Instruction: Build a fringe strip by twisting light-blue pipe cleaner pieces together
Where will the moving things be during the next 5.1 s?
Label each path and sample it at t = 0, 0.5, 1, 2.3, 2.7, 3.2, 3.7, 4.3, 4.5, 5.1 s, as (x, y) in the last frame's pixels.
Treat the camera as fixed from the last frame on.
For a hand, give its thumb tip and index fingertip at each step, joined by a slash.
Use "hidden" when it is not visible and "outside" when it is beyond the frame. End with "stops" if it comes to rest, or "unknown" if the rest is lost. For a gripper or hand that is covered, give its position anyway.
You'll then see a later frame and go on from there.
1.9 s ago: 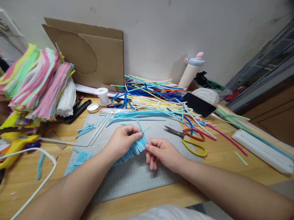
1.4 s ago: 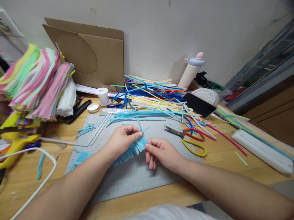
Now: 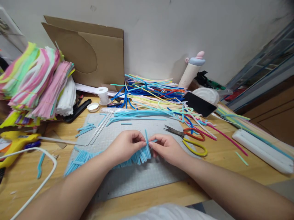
light-blue pipe cleaner fringe strip: (116, 164) (116, 164) (116, 165) (125, 160) (119, 145) (116, 144) stops
red and yellow handled scissors: (187, 137) (187, 137) (187, 137) (188, 137) (194, 137) (197, 165) (187, 160) (182, 152) (184, 149) (176, 145)
left hand: (147, 143)/(146, 146) (148, 144)/(146, 145) (149, 145)/(145, 146) (122, 168)/(128, 152) (130, 152)/(140, 141) (153, 170)/(156, 149) (157, 167)/(152, 146) (155, 165)/(152, 147) (155, 164)/(151, 150) (155, 163)/(151, 147)
right hand: (147, 143)/(147, 145) (147, 144)/(148, 147) (147, 144)/(148, 146) (196, 145)/(187, 136) (193, 144)/(191, 139) (191, 161)/(203, 179) (177, 154)/(194, 176) (173, 147)/(187, 167) (177, 146)/(189, 163) (168, 142)/(182, 158)

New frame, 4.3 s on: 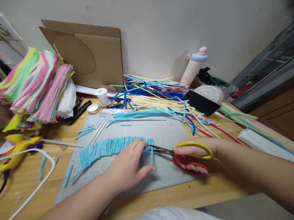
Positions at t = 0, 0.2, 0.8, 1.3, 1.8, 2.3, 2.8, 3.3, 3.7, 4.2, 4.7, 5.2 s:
light-blue pipe cleaner fringe strip: (114, 146) (114, 146) (114, 146) (114, 146) (114, 146) (113, 147) (121, 145) (110, 147) (109, 148) (104, 149) (111, 148) (112, 148)
red and yellow handled scissors: (181, 155) (184, 152) (175, 148) (174, 149) (174, 151) (179, 149) (192, 153) (179, 158) stops
long light-blue pipe cleaner: hidden hidden hidden hidden hidden hidden hidden hidden hidden (152, 135) (193, 144) (199, 145)
short light-blue pipe cleaner piece: hidden hidden hidden hidden hidden (148, 155) (120, 125) (112, 129) stops
left hand: (154, 168)/(150, 149) (154, 167)/(150, 152) (154, 166)/(150, 149) (153, 166)/(149, 151) (153, 165)/(149, 152) (144, 158)/(143, 165) (120, 131)/(118, 137) (140, 150)/(141, 136) (143, 159)/(145, 142) (130, 138)/(133, 136) (141, 150)/(145, 151) (145, 150)/(148, 153)
right hand: (172, 150)/(187, 170) (176, 149)/(190, 166) (167, 144)/(182, 161) (163, 144)/(183, 158) (163, 149)/(186, 161) (168, 141)/(189, 157) (200, 157)/(197, 154) (149, 123)/(146, 120) (143, 113)/(142, 115) (161, 133)/(160, 135) (156, 148)/(153, 152) (159, 148)/(153, 147)

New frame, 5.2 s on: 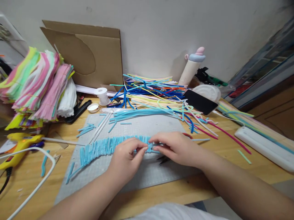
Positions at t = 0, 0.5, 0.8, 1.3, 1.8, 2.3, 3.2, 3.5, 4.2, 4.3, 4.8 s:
light-blue pipe cleaner fringe strip: (112, 145) (114, 144) (114, 145) (107, 150) (105, 151) stops
red and yellow handled scissors: (164, 159) (164, 159) (179, 153) (189, 127) (183, 130) stops
long light-blue pipe cleaner: (195, 141) (211, 141) (219, 138) (205, 136) (201, 149) (151, 141) (149, 146) (148, 151) (146, 151) stops
left hand: (144, 147)/(147, 150) (152, 150)/(156, 145) (151, 151)/(156, 143) (146, 156)/(153, 146) (141, 157)/(146, 152) (145, 155)/(147, 157) (145, 151)/(145, 154) (144, 151)/(144, 153) (143, 153)/(144, 154) (143, 153)/(144, 154) (142, 151)/(144, 153)
right hand: (157, 145)/(152, 144) (167, 141)/(166, 143) (184, 155)/(176, 149) (169, 135)/(163, 130) (154, 142)/(150, 143) (152, 145)/(151, 146) (154, 145)/(151, 147) (151, 152)/(147, 155) (150, 152)/(149, 154) (149, 152)/(149, 154) (147, 152)/(147, 153)

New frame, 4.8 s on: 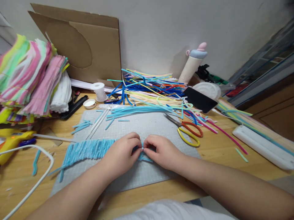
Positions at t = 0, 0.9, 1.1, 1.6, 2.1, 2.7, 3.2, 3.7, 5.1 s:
left hand: (140, 149)/(142, 151) (141, 150)/(140, 154) (141, 151)/(141, 153) (142, 150)/(142, 149) (144, 149)/(145, 153) (142, 150)/(145, 152) (148, 154)/(144, 150) (146, 153)/(143, 150) (147, 150)/(144, 151)

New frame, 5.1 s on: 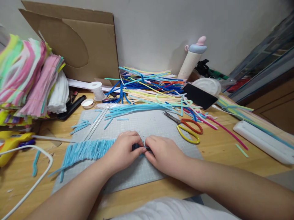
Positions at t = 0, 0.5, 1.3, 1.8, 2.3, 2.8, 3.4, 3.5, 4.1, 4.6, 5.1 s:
light-blue pipe cleaner fringe strip: (101, 149) (100, 149) (100, 150) (100, 149) (96, 149) (100, 143) (100, 143) (101, 143) (100, 143) (97, 142) (97, 142)
long light-blue pipe cleaner: (147, 149) (147, 149) (146, 148) (146, 147) hidden hidden hidden hidden (143, 137) (182, 179) (140, 129)
left hand: (146, 149)/(143, 150) (146, 149)/(143, 150) (145, 147)/(143, 150) (144, 157)/(144, 141) (142, 142)/(140, 131) (147, 142)/(148, 134) (146, 137)/(146, 132) (146, 139)/(146, 132) (140, 137)/(144, 137) (136, 129)/(139, 129) (139, 129)/(141, 127)
right hand: (147, 151)/(147, 148) (147, 151)/(147, 150) (147, 150)/(148, 150) (148, 149)/(149, 151) (143, 142)/(143, 144) (146, 141)/(146, 142) (146, 139)/(146, 142) (146, 139)/(146, 143) (145, 139)/(144, 142) (142, 130)/(141, 133) (142, 130)/(141, 135)

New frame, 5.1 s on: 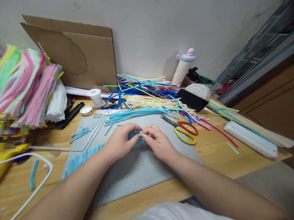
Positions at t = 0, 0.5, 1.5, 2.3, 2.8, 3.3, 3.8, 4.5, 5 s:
light-blue pipe cleaner fringe strip: (100, 149) (98, 149) (101, 149) (99, 149) (99, 149) (99, 150) (111, 156) (109, 157) (110, 158)
long light-blue pipe cleaner: (142, 134) hidden hidden hidden hidden (179, 179) (180, 179) (139, 135) (140, 138)
left hand: (140, 134)/(142, 132) (143, 139)/(141, 138) (142, 136)/(142, 137) (140, 138)/(141, 141) (143, 138)/(141, 140) (142, 138)/(141, 141) (140, 136)/(139, 140) (140, 134)/(138, 137) (137, 139)/(140, 140)

